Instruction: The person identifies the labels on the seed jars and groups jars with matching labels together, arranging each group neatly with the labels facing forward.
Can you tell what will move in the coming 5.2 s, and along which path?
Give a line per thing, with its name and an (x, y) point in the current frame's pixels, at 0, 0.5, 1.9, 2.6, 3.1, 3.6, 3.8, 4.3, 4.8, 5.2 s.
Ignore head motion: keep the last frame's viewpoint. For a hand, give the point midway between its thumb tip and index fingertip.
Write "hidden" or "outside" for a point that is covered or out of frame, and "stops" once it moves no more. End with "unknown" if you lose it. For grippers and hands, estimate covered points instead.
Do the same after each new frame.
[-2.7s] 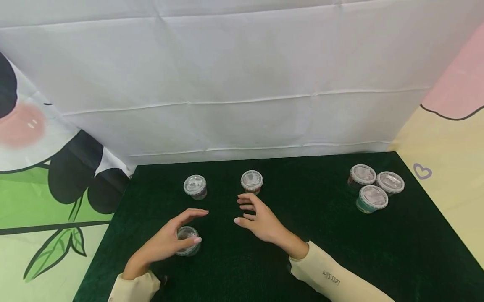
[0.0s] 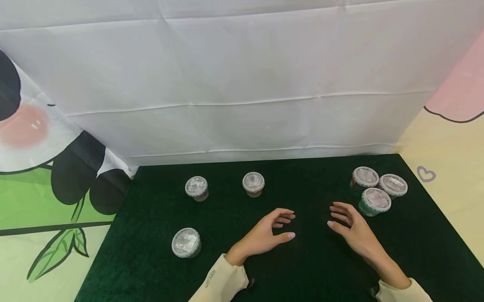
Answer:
left hand: (287, 221) (294, 217) (323, 213) (336, 206) (345, 204) (351, 203) (352, 201) (357, 200) stops
right hand: (323, 211) (342, 214) (379, 216) (380, 210) (379, 207) (377, 205) (376, 205) (374, 203) stops

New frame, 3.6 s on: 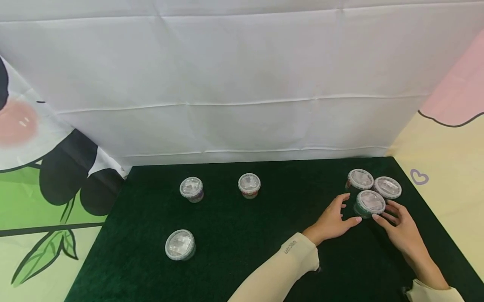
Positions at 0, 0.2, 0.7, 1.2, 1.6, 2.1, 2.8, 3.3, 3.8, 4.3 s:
seed jar with teal-green label: (370, 204) (370, 204) (370, 203) (370, 203) (369, 204) (359, 204) (343, 204) (331, 205) (318, 205) (305, 208)
left hand: (346, 205) (347, 203) (353, 202) (353, 201) (352, 202) (343, 203) (329, 199) (317, 201) (304, 202) (292, 204)
right hand: (372, 207) (371, 207) (369, 205) (368, 204) (368, 203) (359, 203) (343, 202) (330, 202) (317, 201) (304, 204)

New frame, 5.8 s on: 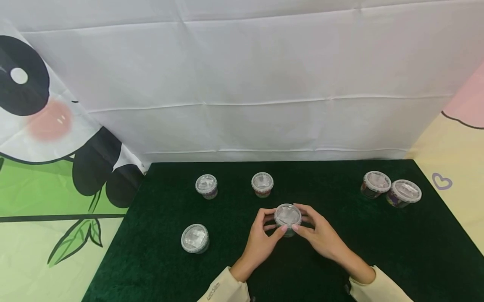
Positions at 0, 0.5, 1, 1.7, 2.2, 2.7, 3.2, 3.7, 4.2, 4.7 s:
seed jar with teal-green label: (287, 219) (285, 221) (282, 224) (279, 225) (280, 227) (281, 228) (281, 230) (278, 227) (280, 228) (281, 231)
right hand: (287, 214) (284, 214) (281, 216) stops

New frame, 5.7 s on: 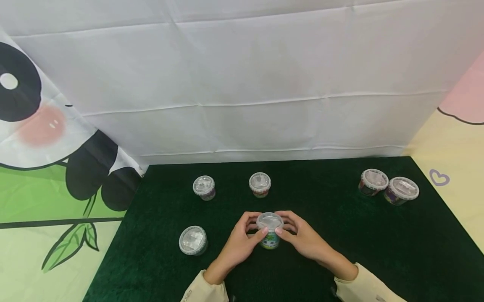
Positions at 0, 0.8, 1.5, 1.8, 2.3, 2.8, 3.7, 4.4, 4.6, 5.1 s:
seed jar with teal-green label: (269, 230) (245, 231) (231, 235) (226, 236) (220, 237) stops
left hand: (258, 220) (235, 228) (221, 233) (216, 234) (211, 236) (209, 236) (210, 237) (232, 229) (241, 229) (258, 234)
right hand: (268, 220) (244, 226) (229, 231) (224, 232) (218, 234) (216, 235) (216, 236) (238, 225) (247, 220) (271, 212)

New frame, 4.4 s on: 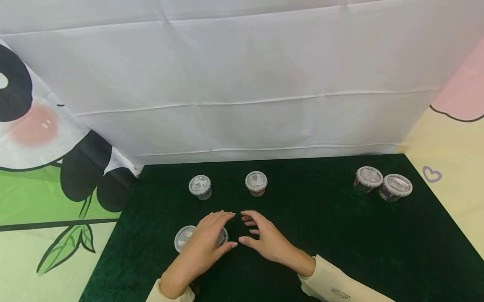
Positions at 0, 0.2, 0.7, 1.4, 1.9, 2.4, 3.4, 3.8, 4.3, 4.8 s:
left hand: (229, 228) (237, 229) (255, 233) (274, 230) (286, 226) (297, 220) (315, 208) (318, 202) (323, 194) unknown
right hand: (234, 224) (243, 220) (267, 211) (296, 204) (311, 201) (325, 199) (348, 196) (356, 195) (363, 195) (366, 194)

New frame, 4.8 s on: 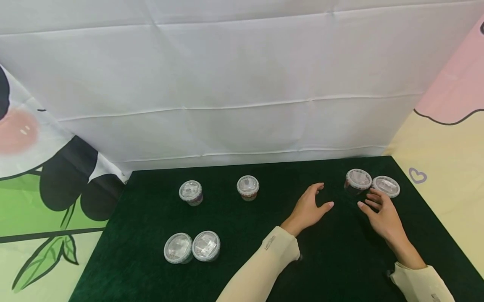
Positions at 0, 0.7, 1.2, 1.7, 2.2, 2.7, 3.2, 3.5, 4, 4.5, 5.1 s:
seed jar with red label: (357, 182) (357, 182) (357, 182) (357, 182) (357, 182) (357, 182) (356, 183) (353, 183) (346, 189) (334, 194) (320, 201)
right hand: (356, 196) (357, 193) (357, 191) (356, 190) (356, 189) (354, 189) (354, 189) (352, 187) (347, 188) (334, 191) (319, 196)

